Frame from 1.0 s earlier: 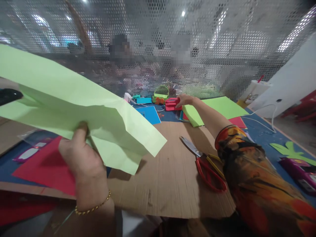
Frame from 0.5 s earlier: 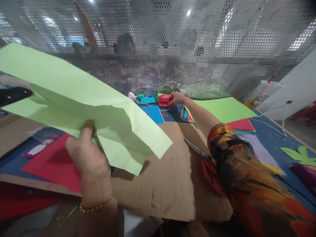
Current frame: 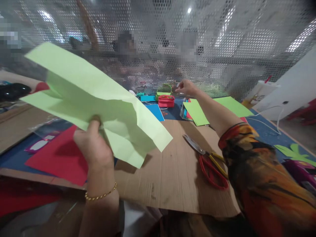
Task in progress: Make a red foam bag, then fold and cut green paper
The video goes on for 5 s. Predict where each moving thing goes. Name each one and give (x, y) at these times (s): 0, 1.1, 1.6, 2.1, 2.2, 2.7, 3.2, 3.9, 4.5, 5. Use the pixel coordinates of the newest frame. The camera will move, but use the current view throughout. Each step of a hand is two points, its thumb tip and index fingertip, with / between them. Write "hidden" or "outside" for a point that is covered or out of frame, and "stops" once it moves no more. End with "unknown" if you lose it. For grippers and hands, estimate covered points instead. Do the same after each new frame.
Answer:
creased light green paper: (99, 105) (192, 157) (188, 165) (181, 167) (178, 162) (184, 167) (179, 151) (174, 163) (171, 178) (173, 181)
left hand: (101, 116)/(95, 115) (172, 124)/(170, 132) (182, 164)/(174, 144) (166, 149)/(162, 150) (163, 146)/(158, 150) (172, 162)/(166, 143) (166, 146)/(162, 140) (156, 154)/(156, 144) (155, 150)/(154, 153) (173, 236)/(171, 222)
right hand: (174, 91)/(177, 90) (233, 148)/(221, 146) unknown

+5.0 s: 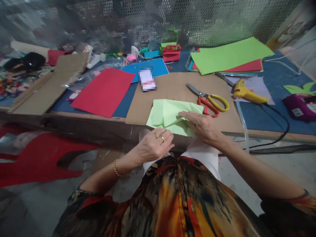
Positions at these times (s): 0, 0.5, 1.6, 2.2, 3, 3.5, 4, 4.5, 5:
creased light green paper: (173, 117) (173, 113) (175, 116) (174, 118) (180, 115) (181, 114) (179, 114) stops
red and yellow scissors: (206, 99) (206, 99) (206, 99) (206, 99) (206, 99) (202, 97) (211, 91) stops
left hand: (171, 141)/(170, 137) (165, 129)/(164, 130) (169, 121)/(169, 111) (166, 121)/(168, 110) (174, 114)/(174, 114) (182, 122)/(183, 110) (180, 123)/(185, 110) (181, 133)/(184, 111) (177, 126)/(175, 108)
right hand: (185, 119)/(175, 117) (181, 128)/(170, 124) (188, 126)/(178, 126) (190, 126)/(182, 127) (186, 126)/(178, 127) (204, 102)/(206, 103) (165, 110)/(163, 100) (181, 116)/(188, 102) (174, 119)/(186, 104)

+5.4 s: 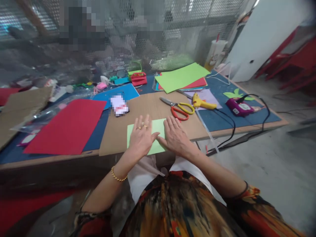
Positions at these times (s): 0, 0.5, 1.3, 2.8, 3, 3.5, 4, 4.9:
creased light green paper: (153, 136) (153, 136) (153, 136) (150, 136) (142, 136) (143, 134) (141, 130) (144, 124)
flat metal knife: (185, 94) (185, 94) (185, 94) (184, 92) (184, 92) (182, 87) (192, 92) (210, 103)
left hand: (158, 131)/(151, 120) (148, 135)/(143, 123) (142, 136)/(135, 124) (140, 144)/(150, 142) (134, 138)/(140, 140) (127, 129)/(137, 132) (140, 132)/(145, 129) (156, 141)/(157, 127)
right hand: (157, 135)/(165, 120) (158, 135)/(166, 120) (157, 138)/(164, 122) (186, 90)/(193, 99) (186, 90)/(192, 93) (182, 87)/(188, 91) unknown

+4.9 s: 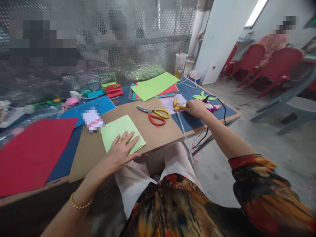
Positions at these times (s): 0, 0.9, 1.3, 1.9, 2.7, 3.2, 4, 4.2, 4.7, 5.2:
creased light green paper: (123, 136) (137, 138) (137, 138) (134, 136) (131, 142) (131, 142) (131, 142) (131, 142) (127, 141) (126, 139)
red and yellow scissors: (153, 114) (155, 116) (159, 111) (158, 107) stops
flat metal knife: (184, 107) (184, 124) (180, 134) (175, 138) (166, 147) (166, 145) (165, 148) (164, 148) (159, 148) (165, 140)
left hand: (139, 151)/(138, 137) (149, 118)/(153, 116) (152, 108)/(151, 111) (151, 140)/(147, 131) (138, 156)/(143, 138) (139, 156)/(143, 138) (139, 156)/(142, 138) (139, 157)/(142, 138) (152, 150)/(144, 139) (151, 149)/(143, 137)
right hand: (184, 109)/(187, 108) (177, 130)/(177, 131) (179, 141)/(177, 143) (176, 144)/(173, 141) (169, 148)/(170, 151) (171, 146)/(170, 148) (169, 148)/(168, 150) (167, 148)/(166, 151) (164, 148)/(162, 151) (170, 142)/(168, 144)

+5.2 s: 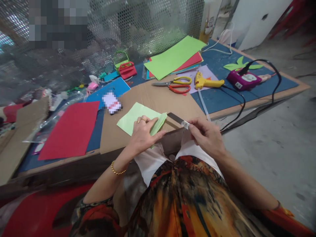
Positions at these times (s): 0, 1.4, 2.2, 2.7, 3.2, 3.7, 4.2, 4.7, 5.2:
creased light green paper: (142, 121) (145, 123) (147, 121) (147, 120) (146, 121) (151, 123) (162, 120) stops
flat metal knife: (183, 122) (170, 139) (178, 130) (176, 133) (167, 136) (167, 138) (174, 135) (166, 141) (157, 144)
left hand: (166, 131)/(159, 119) (158, 122)/(149, 113) (159, 119)/(152, 108) (160, 120)/(161, 111) (159, 118)/(161, 110) (163, 114)/(162, 108) (157, 120)/(161, 111) stops
right hand: (188, 125)/(186, 126) (172, 135)/(175, 142) (182, 126)/(183, 131) (178, 130)/(182, 136) (171, 133)/(177, 139) (170, 134)/(177, 140) (178, 131)/(183, 137) (171, 136)/(174, 140) (163, 140)/(172, 145)

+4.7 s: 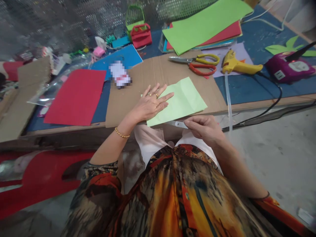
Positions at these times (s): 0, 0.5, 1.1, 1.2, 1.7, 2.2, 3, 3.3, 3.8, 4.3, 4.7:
creased light green paper: (175, 102) (176, 102) (173, 104) (168, 105) (172, 101) (167, 100) (199, 21) (201, 48) (171, 88) (170, 90) (170, 87)
light green paper half sheet: hidden hidden hidden hidden hidden hidden (166, 104) (122, 93) (83, 91) (80, 91) (80, 91)
flat metal knife: (179, 124) (169, 126) (177, 127) (208, 107) (250, 85) (254, 86) stops
left hand: (168, 103)/(173, 94) (169, 103)/(174, 94) (167, 103)/(172, 95) (164, 103)/(170, 95) (170, 114)/(171, 98) (163, 119)/(167, 108) (169, 117)/(173, 107) (107, 104)/(117, 95) (94, 100)/(95, 91) (167, 107)/(167, 110) (169, 91)/(162, 94)
right hand: (181, 121)/(182, 126) (172, 123)/(180, 131) (185, 124)/(181, 130) (221, 111)/(210, 114) (259, 89)/(251, 86) (250, 86)/(251, 79) (224, 61)/(225, 65) (227, 64)/(232, 63) (173, 109)/(167, 110) (178, 107)/(172, 107) (190, 95)/(190, 92)

